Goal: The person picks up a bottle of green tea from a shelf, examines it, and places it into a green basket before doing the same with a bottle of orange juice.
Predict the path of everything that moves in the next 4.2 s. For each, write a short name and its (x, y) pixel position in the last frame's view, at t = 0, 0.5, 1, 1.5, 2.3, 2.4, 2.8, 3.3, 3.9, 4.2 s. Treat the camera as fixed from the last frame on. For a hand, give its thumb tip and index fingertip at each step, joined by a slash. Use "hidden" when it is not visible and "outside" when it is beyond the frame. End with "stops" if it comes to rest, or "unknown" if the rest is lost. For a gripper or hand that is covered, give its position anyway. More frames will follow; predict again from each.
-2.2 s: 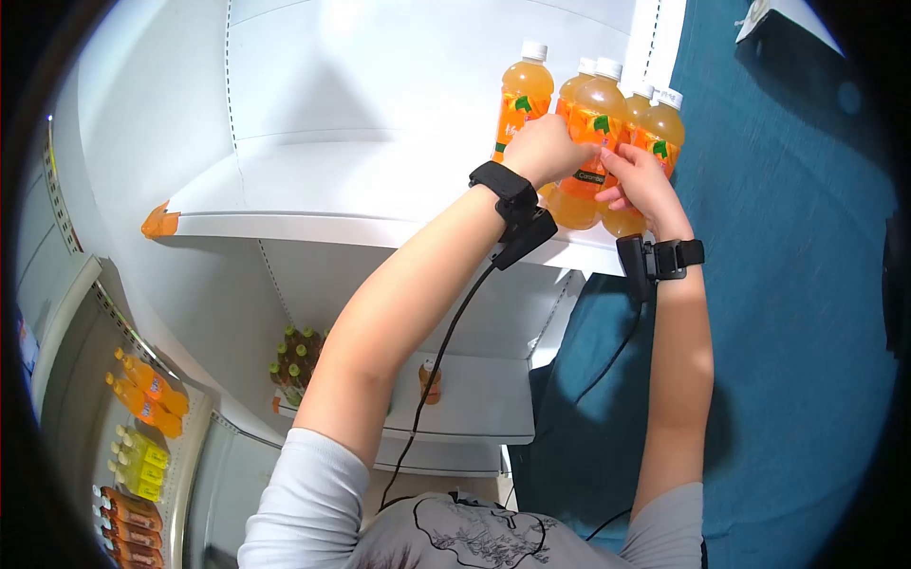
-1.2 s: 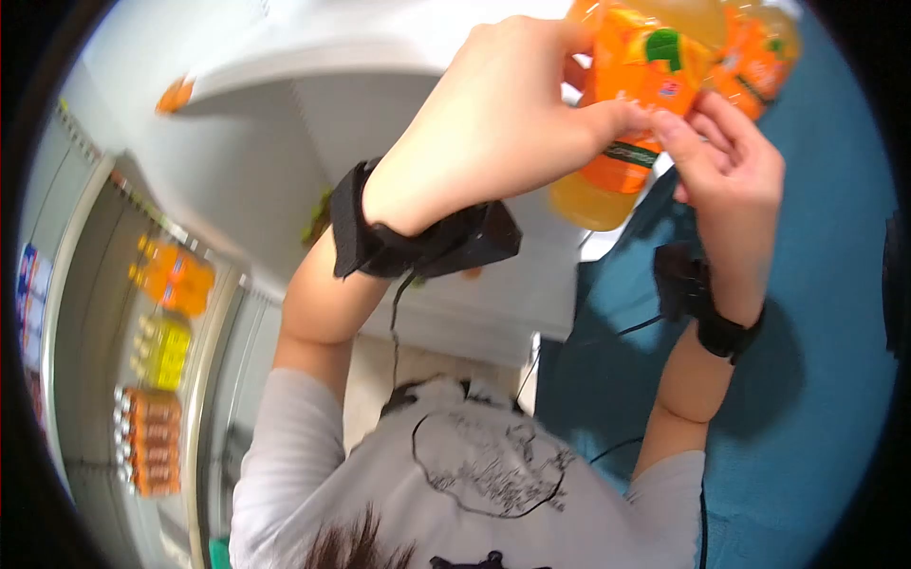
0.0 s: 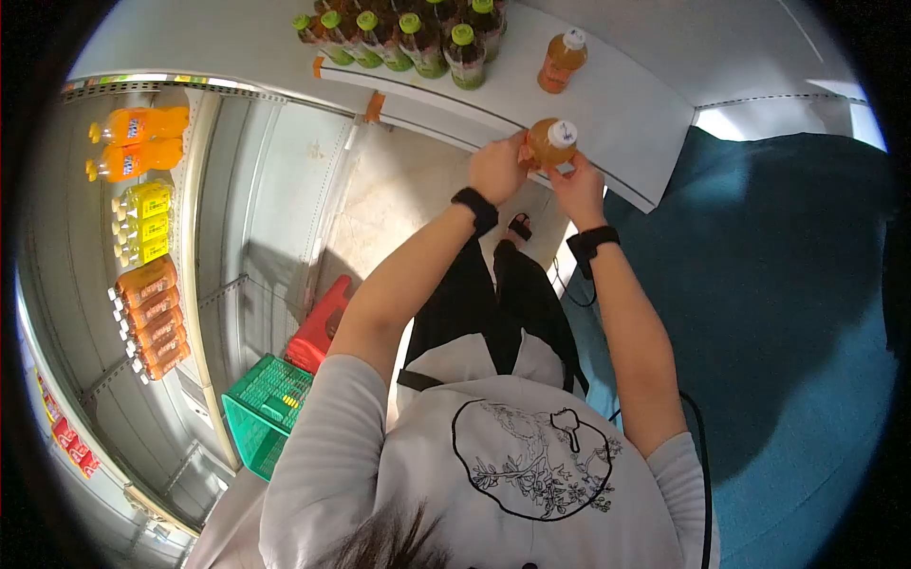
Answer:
orange juice bottle with white cap: (548, 144) (553, 101) (555, 89) stops
left hand: (533, 163)/(531, 136) (535, 116)/(536, 95) (535, 106)/(536, 82) (540, 111)/(530, 81) (595, 154)/(590, 116) (600, 178)/(595, 140) unknown
right hand: (547, 168)/(560, 153) (550, 120)/(562, 108) (553, 112)/(568, 98) (555, 115)/(569, 103) (670, 159)/(669, 153) (674, 166)/(674, 159) unknown

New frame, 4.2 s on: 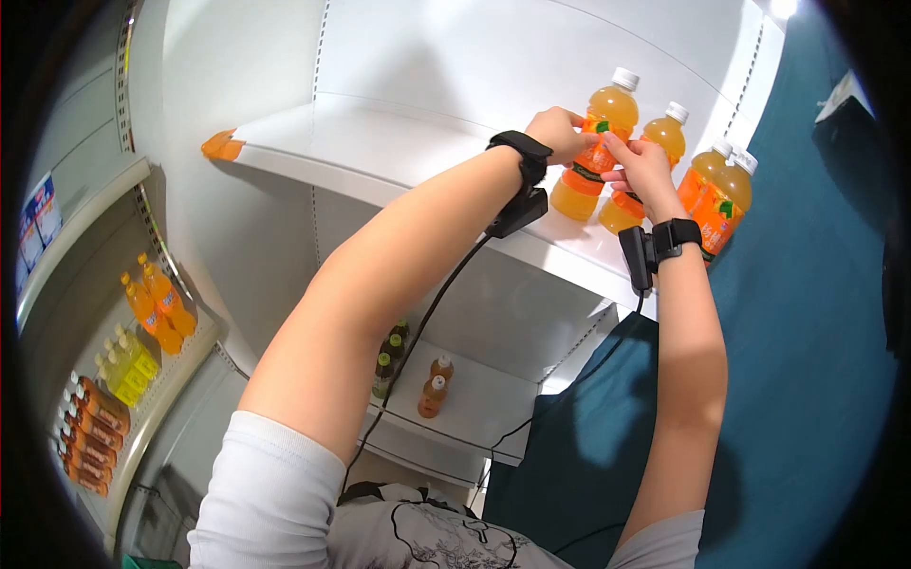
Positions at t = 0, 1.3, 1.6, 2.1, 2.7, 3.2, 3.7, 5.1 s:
orange juice bottle with white cap: (595, 148) (443, 402) (446, 440) (471, 424) (482, 394) (482, 387) (480, 384) hidden
left hand: (598, 141)/(584, 129) (418, 419)/(421, 390) (426, 447)/(426, 421) (451, 431)/(453, 407) (469, 400)/(467, 382) (466, 391)/(467, 376) (466, 391)/(467, 374) (527, 390)/(522, 377)
right hand: (605, 133)/(608, 153) (440, 427)/(456, 405) (444, 453)/(454, 438) (469, 436)/(473, 429) (477, 403)/(484, 395) (477, 398)/(485, 388) (480, 395)/(486, 385) (613, 385)/(610, 364)

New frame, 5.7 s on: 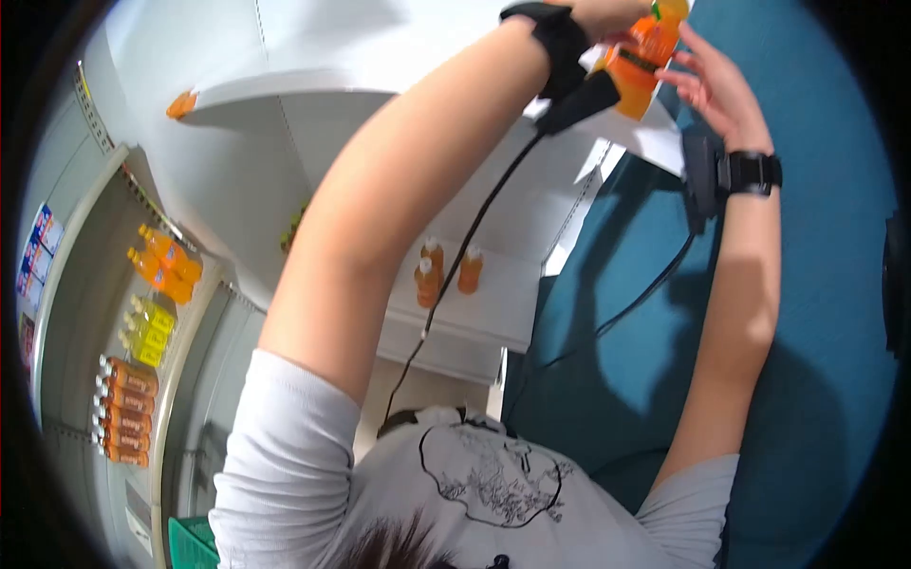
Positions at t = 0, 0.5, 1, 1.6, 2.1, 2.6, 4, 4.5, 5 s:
orange juice bottle with white cap: (641, 57) (638, 63) (560, 98) (455, 278) (466, 299) (466, 287) stops
left hand: (646, 9)/(627, 26) (654, 27)/(621, 21) (540, 38)/(544, 42) (438, 296)/(433, 282) (455, 309)/(453, 300) (455, 297)/(454, 290) (443, 317)/(440, 317) (465, 255)/(462, 255) (578, 11)/(555, 16)
right hand: (678, 28)/(671, 36) (654, 21)/(651, 36) (636, 56)/(639, 48) (452, 303)/(466, 281) (465, 315)/(474, 301) (466, 303)/(475, 287) (486, 329)/(496, 318) (509, 262)/(510, 256) outside/(589, 12)

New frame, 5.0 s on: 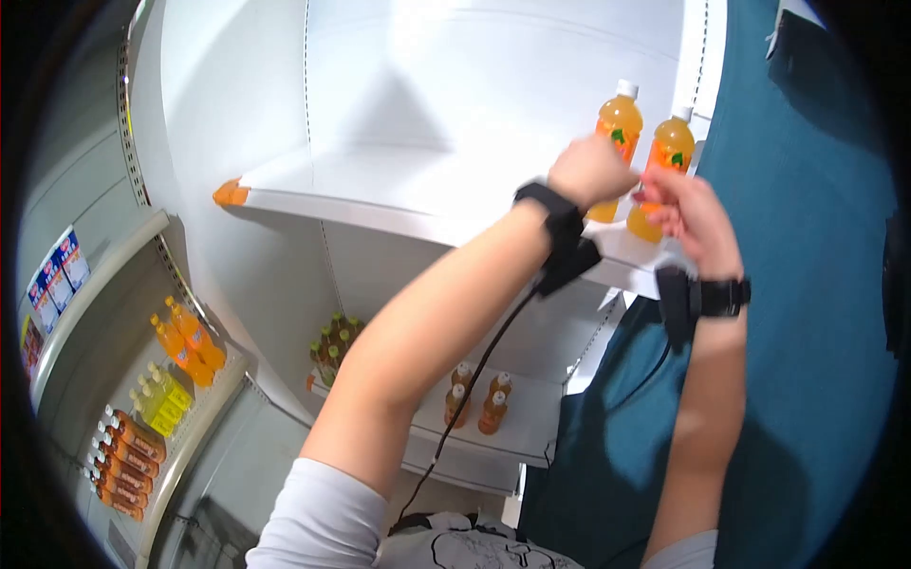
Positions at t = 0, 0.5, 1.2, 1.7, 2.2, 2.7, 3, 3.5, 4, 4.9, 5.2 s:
orange juice bottle with white cap: (613, 145) (609, 152) (614, 154) (536, 328) (481, 445) (511, 462) (526, 442) (537, 401) stops
left hand: (630, 177)/(608, 179) (621, 147)/(603, 146) (617, 156)/(597, 128) (528, 354)/(511, 298) (474, 459)/(465, 432) (496, 471)/(493, 450) (513, 450)/(515, 432) (526, 410)/(526, 394) (525, 403)/(526, 388) (522, 440)/(516, 423) (515, 458)/(511, 457)
right hand: (652, 169)/(639, 179) (631, 145)/(637, 155) (632, 158)/(625, 168) (562, 361)/(568, 331) (488, 463)/(491, 452) (511, 480)/(517, 477) (525, 454)/(529, 450) (536, 414)/(541, 407) (536, 408)/(541, 401) (535, 434)/(542, 432) (527, 450)/(529, 452)

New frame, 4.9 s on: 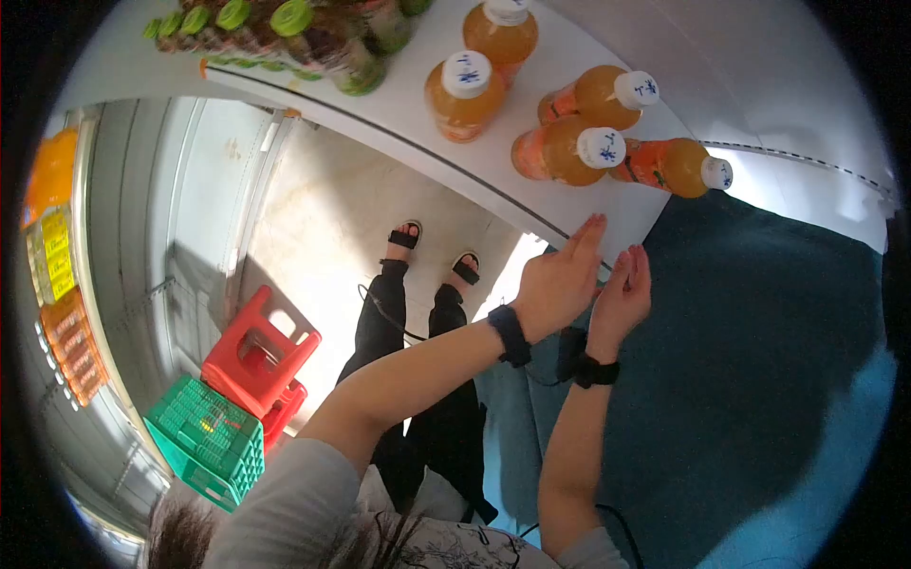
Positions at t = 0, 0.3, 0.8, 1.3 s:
left hand: (595, 263)/(602, 216) (560, 330)/(552, 319) outside unknown
right hand: (625, 254)/(637, 246) (594, 309)/(596, 299) outside/(742, 568) unknown

